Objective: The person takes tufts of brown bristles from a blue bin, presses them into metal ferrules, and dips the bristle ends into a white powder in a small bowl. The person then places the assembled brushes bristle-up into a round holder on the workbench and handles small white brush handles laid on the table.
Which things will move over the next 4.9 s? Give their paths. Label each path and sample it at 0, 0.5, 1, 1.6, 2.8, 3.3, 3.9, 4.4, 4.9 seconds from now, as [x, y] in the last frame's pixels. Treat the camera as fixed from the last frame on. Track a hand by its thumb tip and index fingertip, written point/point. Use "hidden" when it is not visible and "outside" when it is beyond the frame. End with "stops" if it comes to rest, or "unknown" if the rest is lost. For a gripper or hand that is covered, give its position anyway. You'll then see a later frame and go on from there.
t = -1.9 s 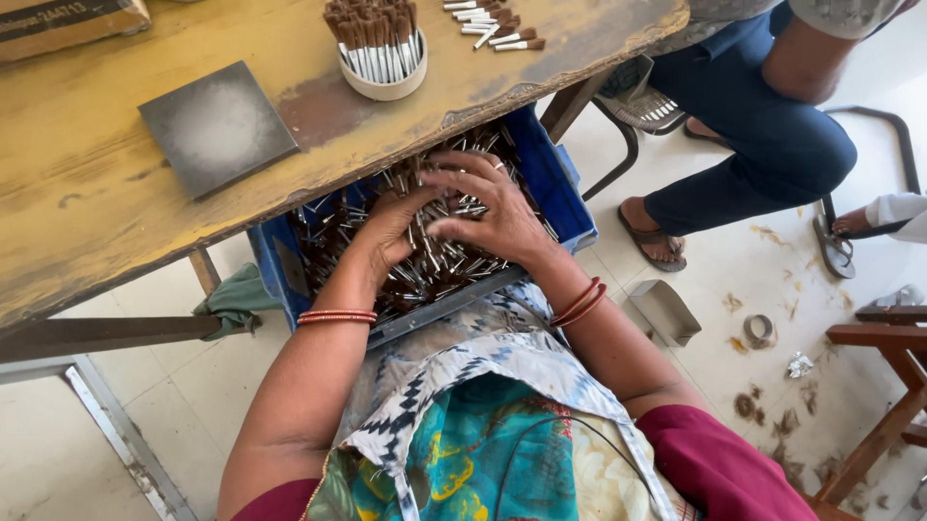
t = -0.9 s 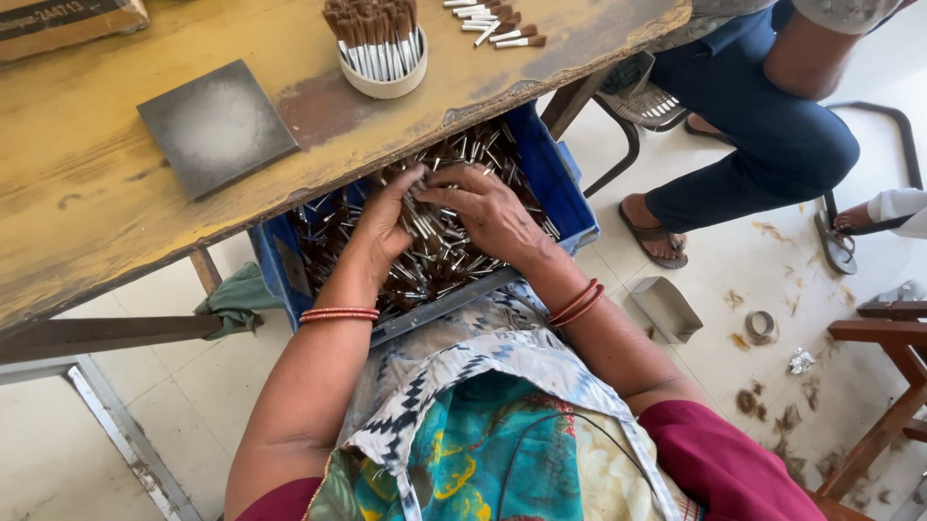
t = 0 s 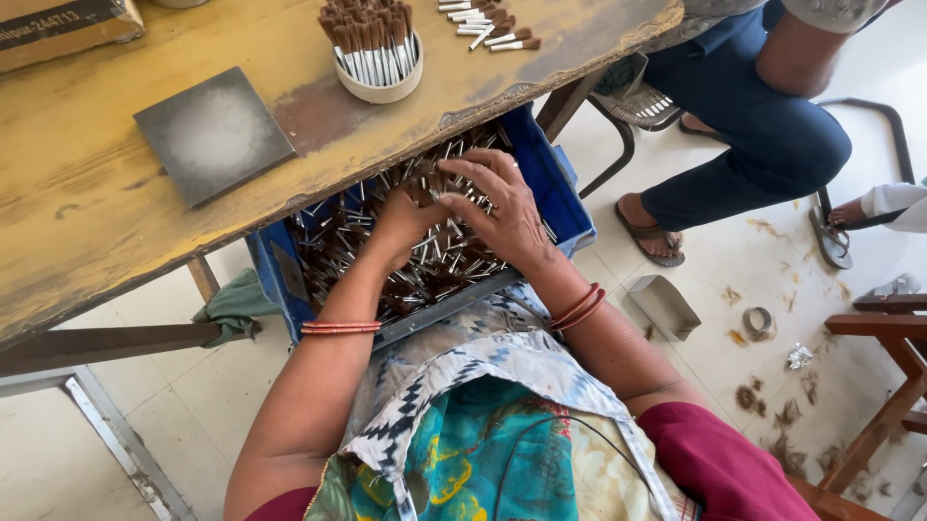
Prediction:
bunch of brown-bristled brushes: [427, 185] [424, 195] [426, 209] [417, 199] [421, 199] [429, 217] [422, 198] [434, 204] [424, 193]
left hand: [457, 200]/[448, 180] [447, 220]/[440, 197] [448, 211]/[453, 193] [418, 174]/[425, 176] [434, 173]/[439, 165] [456, 223]/[461, 193] [421, 170]/[433, 173] [461, 217]/[462, 184] [437, 179]/[432, 165]
right hand: [445, 203]/[447, 162] [440, 217]/[426, 206] [421, 260]/[411, 175] [444, 237]/[430, 221] [439, 220]/[436, 199] [433, 244]/[410, 178] [459, 207]/[452, 187] [427, 247]/[424, 165] [454, 213]/[443, 192]

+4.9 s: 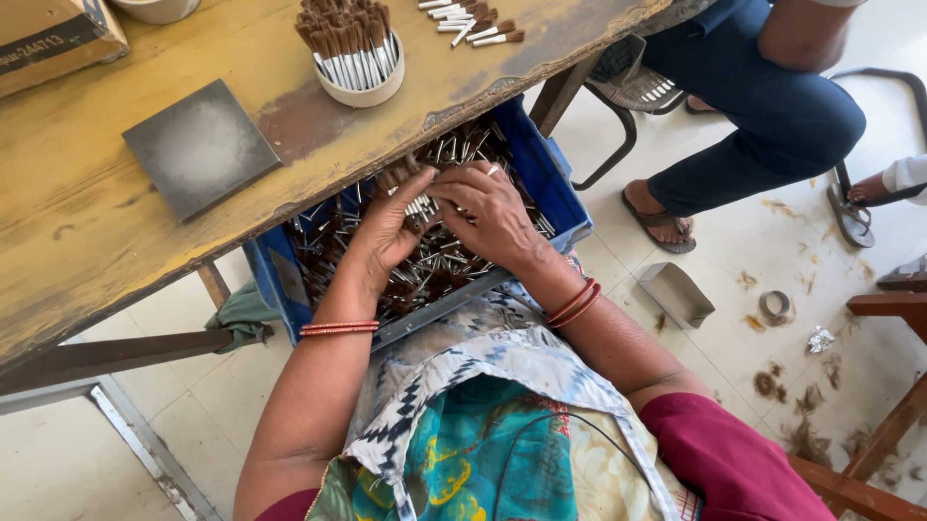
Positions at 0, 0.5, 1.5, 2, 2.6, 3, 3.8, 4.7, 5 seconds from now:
bunch of brown-bristled brushes: [413, 192] [417, 192] [419, 200] [412, 202] [439, 228] [422, 225] [444, 198] [427, 190] [420, 196]
left hand: [425, 177]/[421, 163] [424, 173]/[426, 161] [440, 194]/[438, 176] [424, 191]/[431, 183] [459, 234]/[463, 206] [441, 230]/[440, 206] [471, 221]/[467, 185] [437, 213]/[424, 179] [436, 191]/[435, 170]
right hand: [443, 211]/[430, 191] [448, 195]/[439, 176] [439, 196]/[431, 165] [443, 215]/[433, 205] [434, 262]/[410, 191] [426, 261]/[416, 207] [478, 172]/[474, 162] [432, 226]/[424, 212] [453, 203]/[448, 188]

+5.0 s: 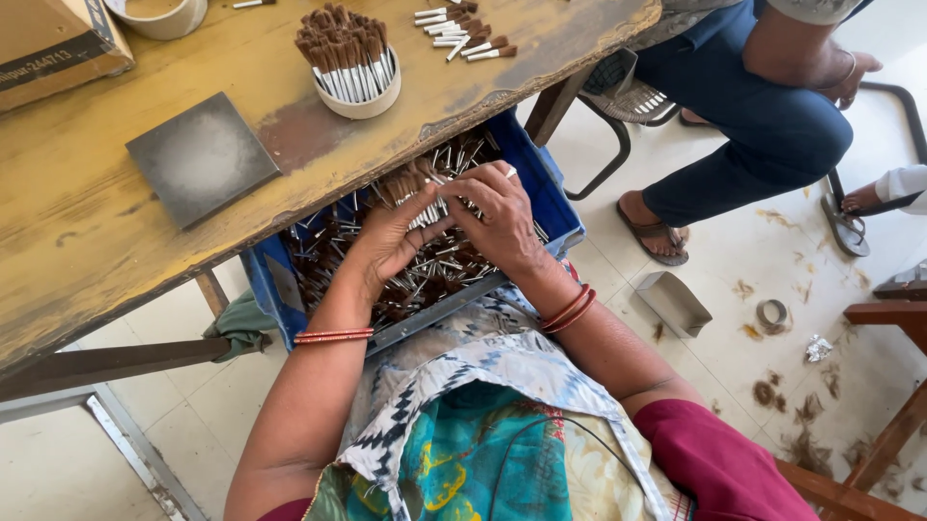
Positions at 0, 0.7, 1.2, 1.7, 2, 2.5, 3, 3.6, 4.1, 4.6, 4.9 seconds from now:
bunch of brown-bristled brushes: [414, 198] [422, 195] [409, 197] [416, 206] [420, 196] [447, 214] [405, 194] [413, 187] [414, 188] [411, 196] [432, 212]
left hand: [431, 193]/[430, 173] [426, 199]/[418, 180] [425, 193]/[430, 175] [446, 224]/[442, 187] [431, 209]/[419, 185] [458, 225]/[443, 172] [424, 188]/[423, 174] [439, 201]/[434, 180] [440, 207]/[436, 185] [429, 191]/[426, 171] [466, 240]/[469, 210]
right hand: [447, 204]/[442, 190] [423, 232]/[422, 213] [423, 234]/[424, 190] [420, 255]/[397, 183] [443, 219]/[433, 171] [455, 183]/[453, 175] [438, 212]/[439, 198] [446, 218]/[440, 199] [445, 207]/[435, 185] [446, 209]/[448, 195] [439, 257]/[410, 191]

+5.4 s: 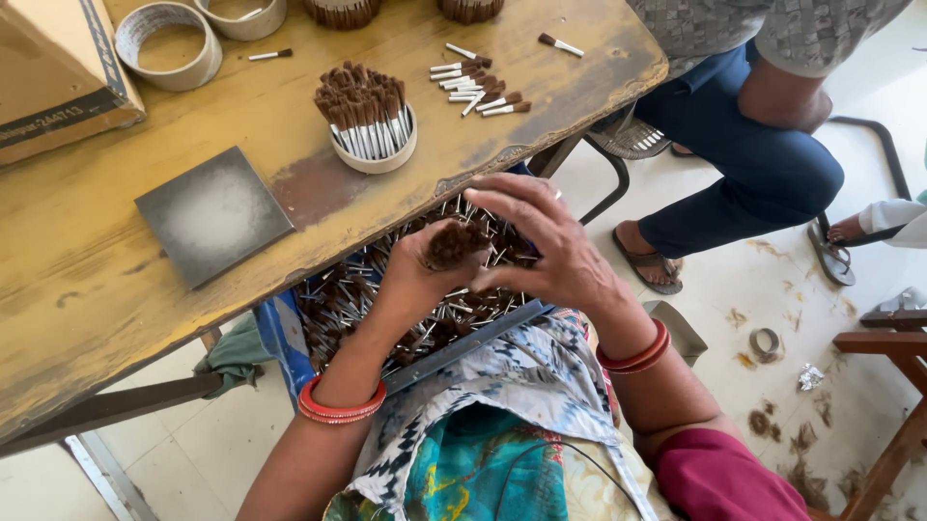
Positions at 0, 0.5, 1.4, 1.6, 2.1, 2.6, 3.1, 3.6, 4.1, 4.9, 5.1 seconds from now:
bunch of brown-bristled brushes: [455, 245] [443, 165] [359, 143] hidden hidden hidden hidden hidden hidden hidden hidden
bunch of brown-bristled brushes: hidden hidden hidden hidden hidden [428, 253] [440, 243] [455, 250] [431, 232] [442, 238] [434, 242]
left hand: [482, 264]/[481, 247] [435, 231]/[352, 123] [402, 196]/[281, 92] [374, 227]/[357, 202] [387, 298]/[335, 271] [437, 277]/[418, 264] [457, 256]/[456, 249] [475, 268]/[473, 240] [457, 239]/[452, 229] [456, 255]/[442, 221] [447, 254]/[434, 234]
right hand: [475, 288]/[473, 192] [414, 136]/[437, 139] [335, 178]/[306, 77] [411, 159]/[421, 129] [457, 312]/[495, 321] [462, 307]/[488, 312] [465, 239]/[460, 227] [466, 259]/[460, 232] [461, 241]/[462, 230] [457, 245]/[451, 218] [459, 263]/[441, 258]

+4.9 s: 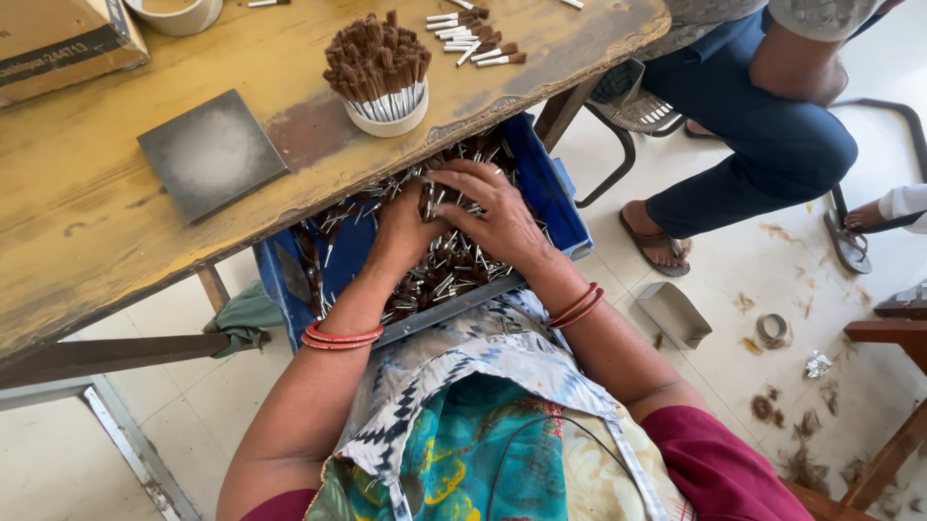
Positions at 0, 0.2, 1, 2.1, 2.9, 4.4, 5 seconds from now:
bunch of brown-bristled brushes: [432, 200] [424, 205] [411, 218] [428, 210] [426, 213] [413, 197] [417, 202]
left hand: [448, 221]/[434, 186] [439, 220]/[427, 199] [405, 180]/[410, 176] [444, 223]/[439, 204] [446, 229]/[446, 212] [433, 193]/[434, 181] [445, 219]/[442, 208]
right hand: [444, 203]/[438, 175] [447, 223]/[429, 217] [422, 254]/[415, 172] [431, 223]/[424, 199] [430, 224]/[416, 195] [428, 248]/[422, 226] [442, 220]/[427, 204]

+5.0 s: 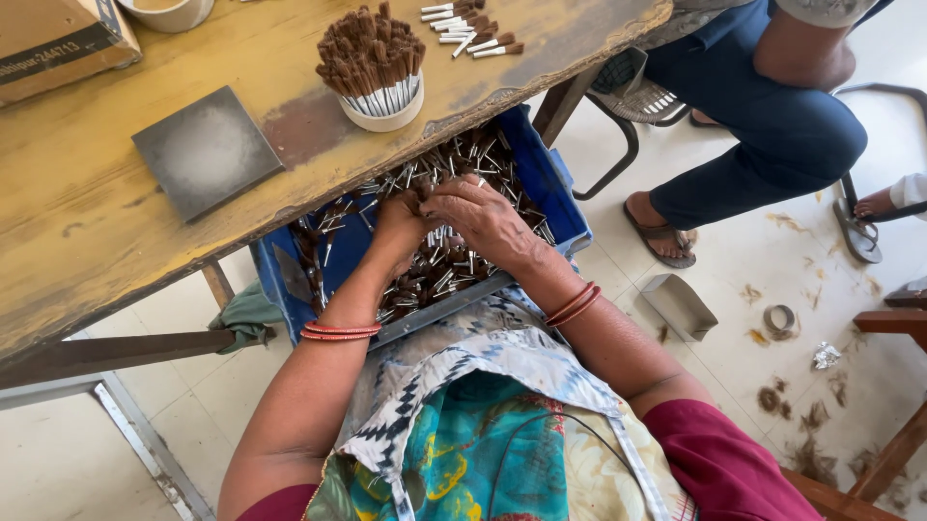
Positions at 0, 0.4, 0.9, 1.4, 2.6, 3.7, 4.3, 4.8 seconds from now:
left hand: [446, 217]/[442, 206] [441, 215]/[441, 201] [446, 217]/[444, 185] [433, 188]/[432, 185] [433, 195]/[439, 188] [416, 184]/[410, 171] [424, 177]/[419, 163] [455, 220]/[457, 186]
right hand: [443, 218]/[427, 202] [441, 225]/[429, 213] [439, 206]/[438, 157] [442, 219]/[430, 204] [451, 213]/[438, 201] [445, 219]/[426, 207] [437, 236]/[427, 206] [429, 257]/[419, 172]

